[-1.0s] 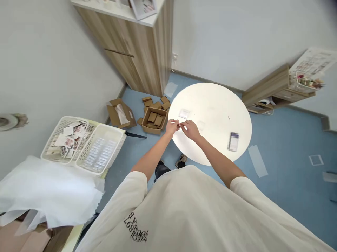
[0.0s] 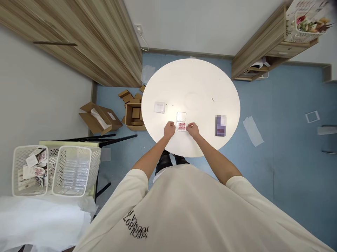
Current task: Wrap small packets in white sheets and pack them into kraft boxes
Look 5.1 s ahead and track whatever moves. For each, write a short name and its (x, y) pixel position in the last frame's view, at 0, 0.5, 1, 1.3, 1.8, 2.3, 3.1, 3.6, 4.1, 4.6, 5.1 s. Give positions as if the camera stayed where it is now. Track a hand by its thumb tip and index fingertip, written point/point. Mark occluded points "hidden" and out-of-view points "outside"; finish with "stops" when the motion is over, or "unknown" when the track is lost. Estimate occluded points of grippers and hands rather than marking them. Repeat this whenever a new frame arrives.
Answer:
left hand: (175, 127)/(175, 124) (176, 128)/(175, 123) (178, 118)/(176, 113) (177, 115)/(176, 114) (175, 127)/(176, 123) (176, 135)/(180, 129) (147, 144)/(148, 136) (101, 181)/(99, 172) (52, 233)/(51, 221) (56, 235)/(54, 225) (56, 229)/(51, 219)
right hand: (186, 128)/(189, 126) (188, 126)/(187, 125) (186, 118)/(187, 114) (188, 116)/(188, 114) (187, 126)/(185, 124) (185, 135)/(180, 132) (163, 134)/(158, 134) (110, 166)/(106, 167) (68, 212)/(68, 208) (69, 213)/(71, 209) (48, 213)/(49, 212)

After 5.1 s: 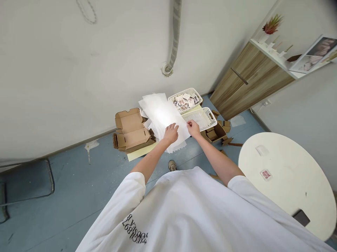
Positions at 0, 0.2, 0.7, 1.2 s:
white wrapping sheet: (167, 120) (182, 123) (228, 144) (263, 178)
left hand: (176, 133)/(179, 127) (187, 133)/(191, 127) (231, 147)/(236, 142) (264, 167)/(267, 163)
right hand: (188, 125)/(187, 124) (202, 126)/(200, 126) (250, 148)/(247, 146) (286, 177)/(282, 174)

